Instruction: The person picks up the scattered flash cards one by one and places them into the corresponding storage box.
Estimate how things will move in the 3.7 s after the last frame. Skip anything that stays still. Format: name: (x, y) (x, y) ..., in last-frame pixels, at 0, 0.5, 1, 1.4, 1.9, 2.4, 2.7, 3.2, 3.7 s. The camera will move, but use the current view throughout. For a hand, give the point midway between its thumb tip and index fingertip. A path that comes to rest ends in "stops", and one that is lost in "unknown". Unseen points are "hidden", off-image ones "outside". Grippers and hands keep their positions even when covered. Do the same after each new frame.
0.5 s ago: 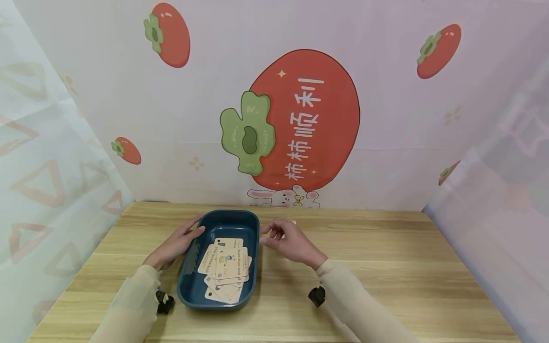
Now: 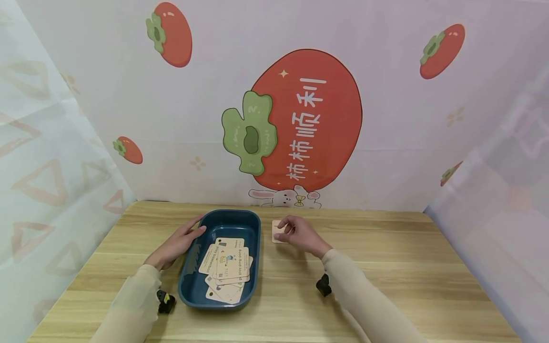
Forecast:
beige flash card with red and green picture: (280, 231) (285, 231) (285, 231) (287, 232) (291, 234) (290, 231) (284, 224) (254, 240) (240, 251)
right hand: (277, 235) (287, 234) (288, 233) (294, 231) (302, 231) (301, 229) (298, 225) (269, 238) (251, 248)

